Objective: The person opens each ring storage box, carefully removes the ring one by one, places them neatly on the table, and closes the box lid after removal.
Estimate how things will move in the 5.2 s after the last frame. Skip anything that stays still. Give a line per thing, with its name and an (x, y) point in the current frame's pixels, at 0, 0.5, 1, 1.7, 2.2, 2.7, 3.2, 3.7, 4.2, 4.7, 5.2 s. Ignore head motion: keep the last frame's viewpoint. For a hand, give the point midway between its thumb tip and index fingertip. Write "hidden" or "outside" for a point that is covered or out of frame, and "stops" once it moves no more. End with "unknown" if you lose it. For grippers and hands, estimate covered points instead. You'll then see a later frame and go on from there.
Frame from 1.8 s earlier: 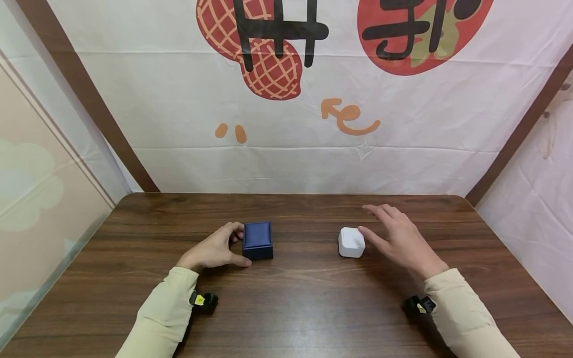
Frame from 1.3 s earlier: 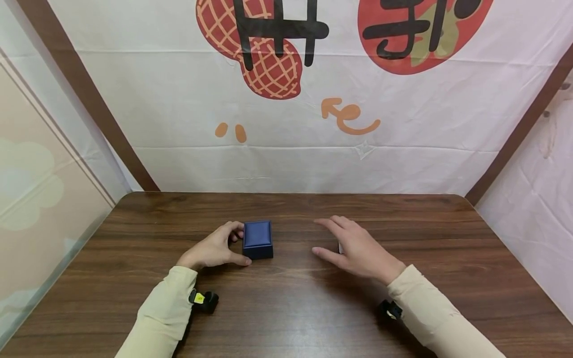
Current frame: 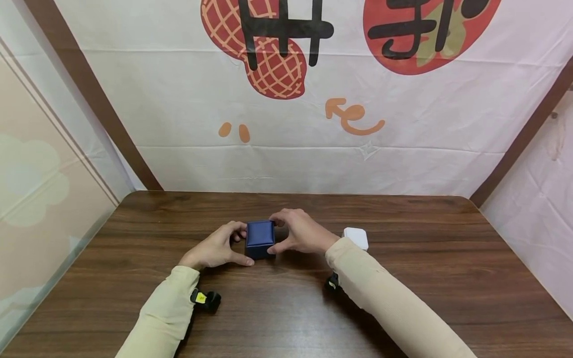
gold ring: hidden hidden hidden (262, 242) (262, 242) (262, 242) (261, 242) (261, 241) (262, 262) (261, 285) (261, 286)
right hand: (257, 235) (256, 231) (256, 225) (257, 217) (262, 218) (256, 241) (252, 243) (252, 246) (254, 265) (253, 288) (252, 290)

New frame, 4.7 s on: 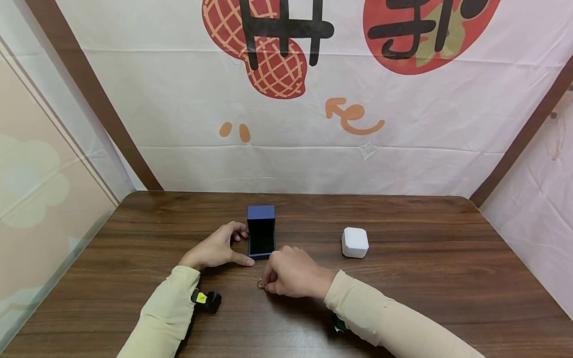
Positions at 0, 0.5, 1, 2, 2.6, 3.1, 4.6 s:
right hand: (253, 287) (252, 288) (257, 248) (257, 218) (259, 225) (259, 236) (309, 228)

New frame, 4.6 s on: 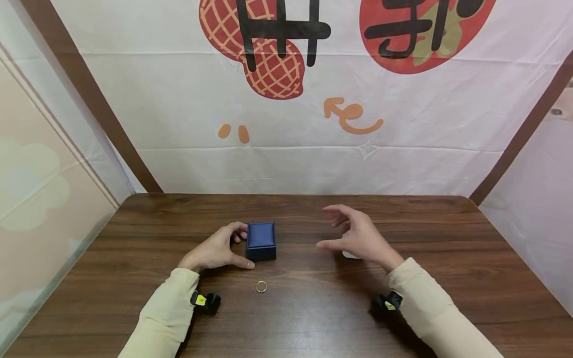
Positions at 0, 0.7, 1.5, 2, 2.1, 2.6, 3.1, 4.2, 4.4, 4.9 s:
white ring box: (349, 254) (349, 254) (362, 241) (366, 235) (365, 234) (364, 235) (363, 236) (364, 233) stops
left hand: (241, 247) (244, 231) (310, 231) (341, 232) (343, 234) (344, 240) (344, 238) (346, 228) (344, 224) (337, 220)
right hand: (309, 228) (350, 236) (347, 246) stops

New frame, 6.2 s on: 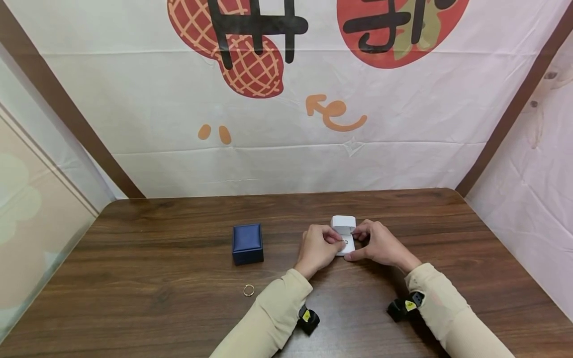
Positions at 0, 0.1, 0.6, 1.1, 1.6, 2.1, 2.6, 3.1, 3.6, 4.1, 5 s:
thin metal ring: (345, 243) (345, 243) (345, 242) (345, 245) (346, 265) (346, 272) stops
left hand: (331, 242) (330, 243) (330, 243) (331, 246) (332, 266) (335, 274) (333, 277) (330, 261) (323, 227) (326, 220) (329, 231)

